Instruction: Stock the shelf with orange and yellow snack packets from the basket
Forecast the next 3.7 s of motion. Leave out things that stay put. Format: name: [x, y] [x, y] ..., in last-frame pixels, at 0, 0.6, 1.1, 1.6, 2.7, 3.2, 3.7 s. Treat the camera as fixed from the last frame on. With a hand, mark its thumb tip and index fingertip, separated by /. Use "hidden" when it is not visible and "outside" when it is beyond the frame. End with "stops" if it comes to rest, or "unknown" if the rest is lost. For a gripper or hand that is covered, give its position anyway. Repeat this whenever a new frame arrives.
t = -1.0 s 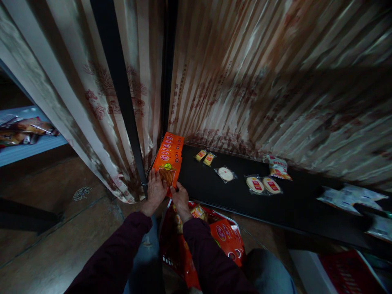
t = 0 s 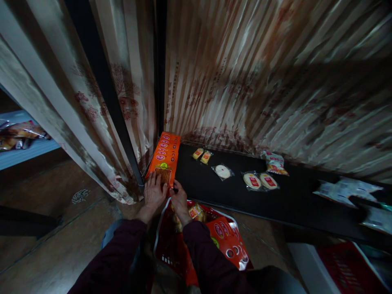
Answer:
right hand: [171, 189]/[172, 180] [171, 188]/[171, 180] [172, 188]/[170, 181] [172, 190]/[170, 184] [170, 179]/[171, 170] [172, 174]/[173, 167] [171, 173]/[173, 165]

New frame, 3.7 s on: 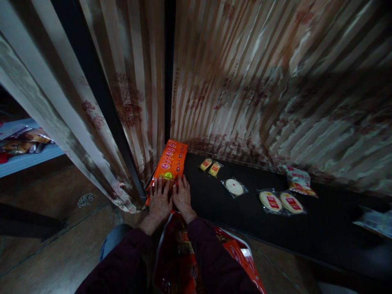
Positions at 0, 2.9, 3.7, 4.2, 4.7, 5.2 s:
left hand: [170, 195]/[168, 181] [176, 187]/[174, 174] [176, 186]/[174, 173] [172, 194]/[168, 178] stops
right hand: [175, 185]/[177, 176] [183, 163]/[181, 165] [181, 164]/[188, 157] [170, 169]/[171, 163] [171, 177]/[173, 168] [187, 245]/[182, 228]

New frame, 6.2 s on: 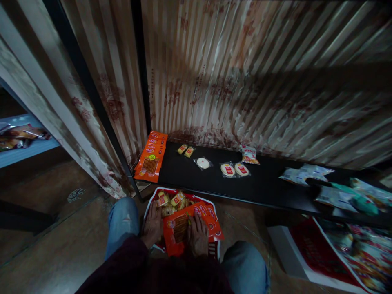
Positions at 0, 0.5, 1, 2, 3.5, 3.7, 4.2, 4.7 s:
orange snack packet: [184, 226] [184, 226] [184, 226] [183, 228] [179, 226] [177, 225] [177, 227] [172, 222]
left hand: [158, 219]/[162, 208] [157, 222]/[161, 216] unknown
right hand: [191, 227]/[189, 217] [191, 227]/[190, 218] [192, 230]/[192, 220] [191, 228]/[191, 218] [195, 220]/[198, 211] [194, 218]/[198, 209] [190, 214]/[199, 206] [184, 217]/[185, 213]

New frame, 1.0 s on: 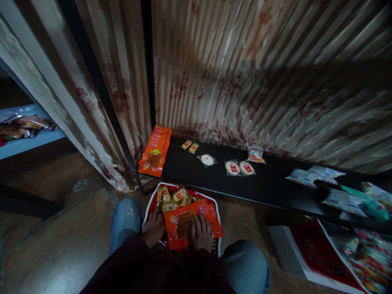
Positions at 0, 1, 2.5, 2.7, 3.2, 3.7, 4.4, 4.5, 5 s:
orange snack packet: [185, 225] [185, 222] [181, 221] [180, 220] [179, 222] [175, 216] stops
right hand: [194, 225]/[194, 215] [193, 223]/[193, 213] [198, 216]/[201, 207] [197, 214]/[201, 205] [193, 209]/[202, 202] [187, 212]/[187, 208] [186, 212]/[185, 208] [184, 214]/[183, 209] [183, 219]/[183, 214]

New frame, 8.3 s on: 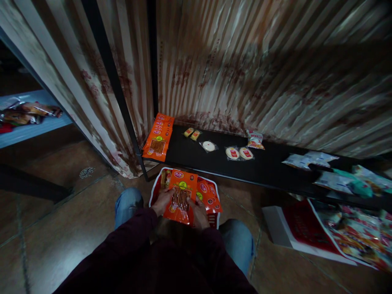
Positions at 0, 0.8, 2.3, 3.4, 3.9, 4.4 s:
orange snack packet: [181, 197] [177, 192] [180, 201] [180, 188] [181, 182] [174, 165]
right hand: [188, 198]/[189, 194] [176, 199]/[176, 191] [175, 209]/[177, 194] unknown

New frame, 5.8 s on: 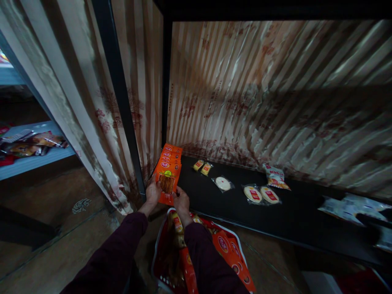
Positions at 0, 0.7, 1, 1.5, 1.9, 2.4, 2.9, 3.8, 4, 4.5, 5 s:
left hand: [158, 182]/[155, 174] [157, 180]/[157, 174] [163, 183]/[162, 175] [167, 188]/[164, 176] [166, 187]/[164, 176] [166, 188]/[163, 176] [167, 188]/[163, 176] [170, 205]/[172, 195] [171, 214]/[175, 204] [183, 252]/[191, 241] [188, 268]/[190, 256]
right hand: [174, 193]/[172, 186] [173, 191]/[174, 183] [173, 190]/[177, 180] [172, 190]/[173, 183] [171, 192]/[173, 184] [170, 193]/[173, 182] [172, 201]/[171, 190] [178, 215]/[173, 203] [180, 220]/[174, 208] [192, 255]/[183, 246] [197, 279]/[189, 264]

